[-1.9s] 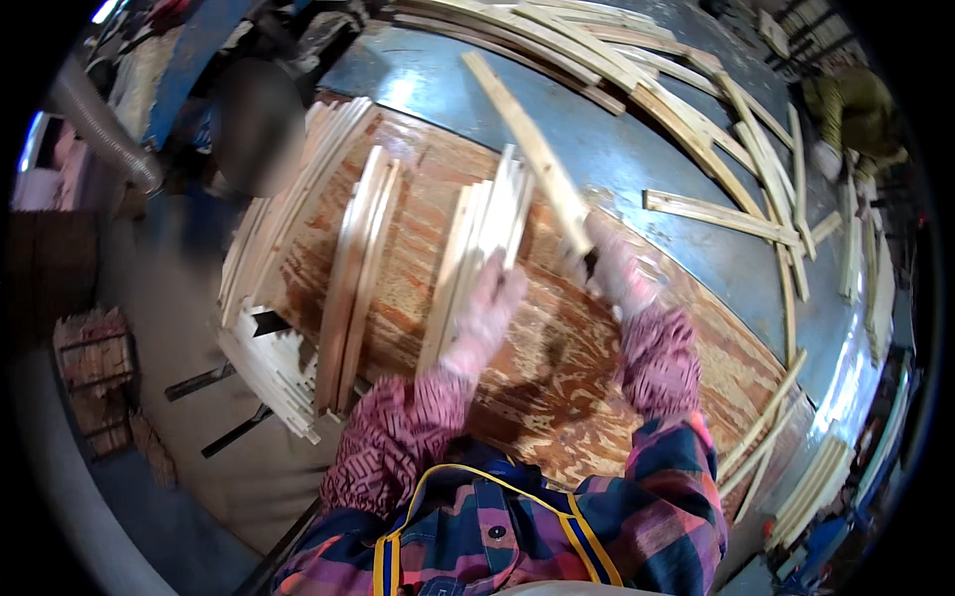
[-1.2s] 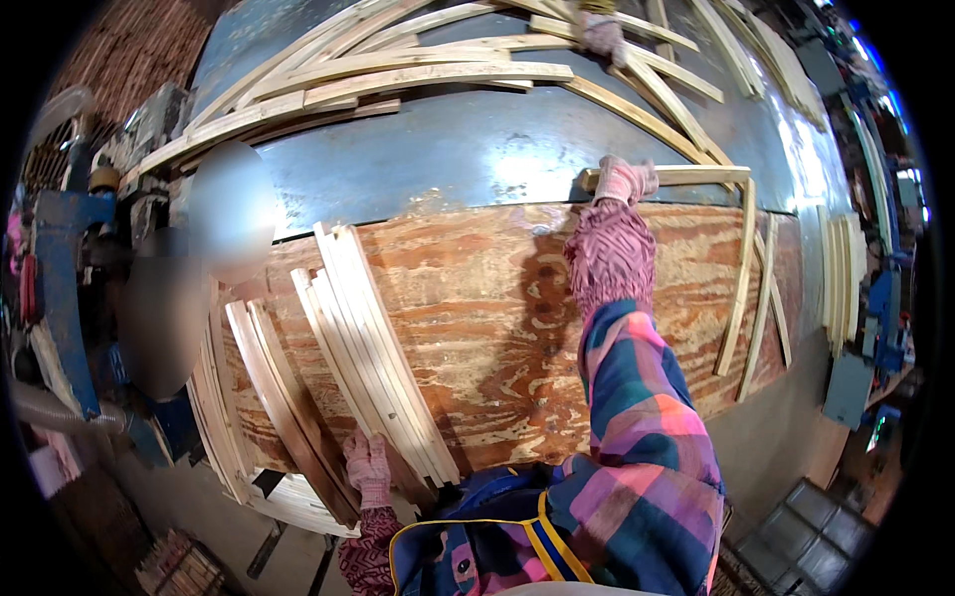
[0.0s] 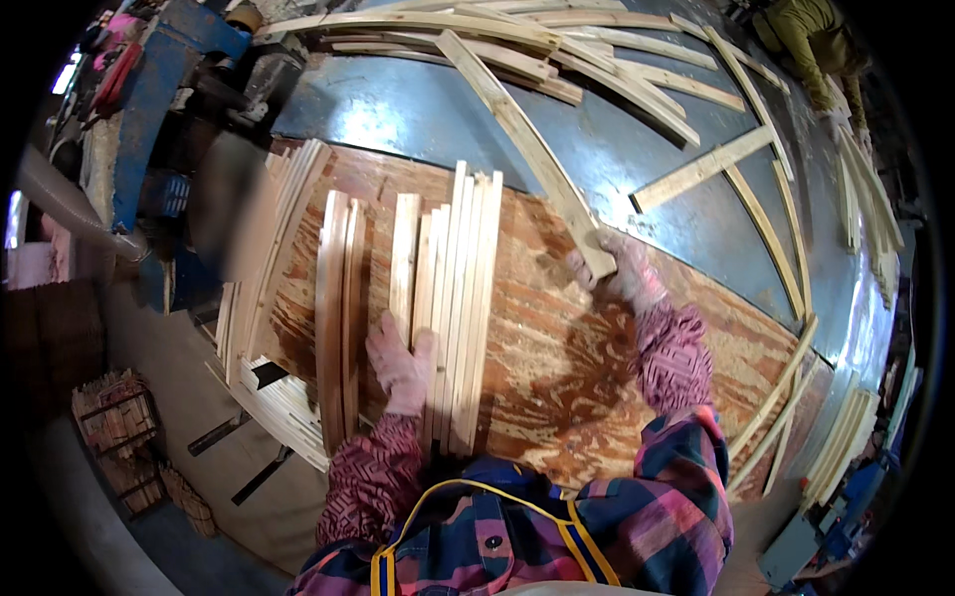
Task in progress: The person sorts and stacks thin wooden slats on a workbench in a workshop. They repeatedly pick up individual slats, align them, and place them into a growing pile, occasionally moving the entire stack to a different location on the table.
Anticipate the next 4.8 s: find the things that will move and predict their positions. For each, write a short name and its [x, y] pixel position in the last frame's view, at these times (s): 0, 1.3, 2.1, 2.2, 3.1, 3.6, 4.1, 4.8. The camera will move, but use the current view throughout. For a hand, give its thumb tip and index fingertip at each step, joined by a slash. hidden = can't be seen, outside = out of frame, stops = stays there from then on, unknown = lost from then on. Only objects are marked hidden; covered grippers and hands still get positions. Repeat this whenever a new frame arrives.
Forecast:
wide knotty wooden slat: [533, 149] [335, 313] [327, 310] [327, 310] [327, 310] [327, 310] [327, 310] hidden
tan wooden slat: hidden [478, 109] [537, 309] [521, 314] [333, 298] [332, 313] stops
pale wooden slat: hidden hidden hidden hidden [500, 71] [584, 252] [506, 316] [501, 308]
left hand: [433, 334]/[386, 311] [368, 364]/[354, 339] [505, 348]/[466, 314] [528, 348]/[497, 329] [372, 387]/[349, 357] [431, 342]/[394, 320] [448, 346]/[402, 319] [449, 365]/[396, 344]
right hand: [599, 229]/[586, 226] [566, 175]/[579, 157] [531, 425]/[524, 429] [507, 425]/[507, 437] [597, 105]/[594, 102] [590, 360]/[620, 323] [517, 395]/[515, 378] [621, 102]/[621, 60]

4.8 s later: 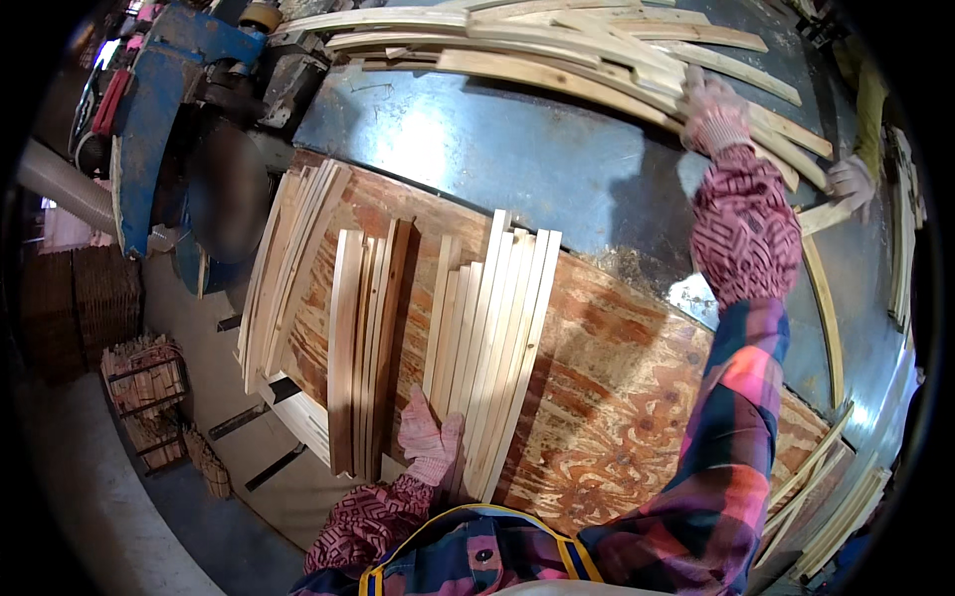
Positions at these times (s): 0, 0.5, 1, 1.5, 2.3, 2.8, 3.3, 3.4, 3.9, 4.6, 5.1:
wide pale wooden slat: [604, 67] [629, 135] [582, 278] [415, 272] [434, 331] [413, 394] [413, 394] hidden hidden hidden hidden
pale wooden slat: hidden [742, 263] [736, 253] [672, 230] [528, 391] [528, 391] [528, 391] [528, 391] [528, 391] hidden hidden
long pale wooden slat: hidden hidden hidden hidden [498, 87] [512, 312] [391, 370] [388, 377] [388, 376] [402, 392] [402, 392]
long knotty wooden slat: hidden hidden [674, 238] [674, 238] [674, 238] [674, 238] [611, 169] [599, 210] [538, 364] stops
pale slat with dark-marked end: [813, 221] [813, 221] [813, 221] [813, 221] [813, 221] [813, 221] [813, 221] [813, 221] [813, 221] [552, 403] [551, 385]
yellowish wooden slat: [827, 320] [827, 320] [827, 320] [827, 320] [827, 320] [827, 320] [827, 320] [827, 320] [827, 320] [827, 320] [755, 372]
left hand: [460, 420]/[409, 390] [459, 401]/[415, 373] [578, 382]/[582, 361] [421, 406]/[407, 382] [433, 441]/[410, 415] [423, 385]/[399, 355] [381, 412]/[360, 397] [383, 411]/[363, 393] [390, 403]/[359, 365] [433, 378]/[393, 360] [456, 377]/[446, 349]
right hand: [686, 133]/[688, 80] [703, 243]/[733, 193] [647, 301]/[653, 274] [679, 319]/[689, 296] [589, 158]/[604, 134] [650, 394]/[646, 371] [667, 261]/[680, 229] [633, 320]/[646, 279] [676, 325]/[679, 305] [584, 316]/[590, 305] [677, 380]/[685, 369]

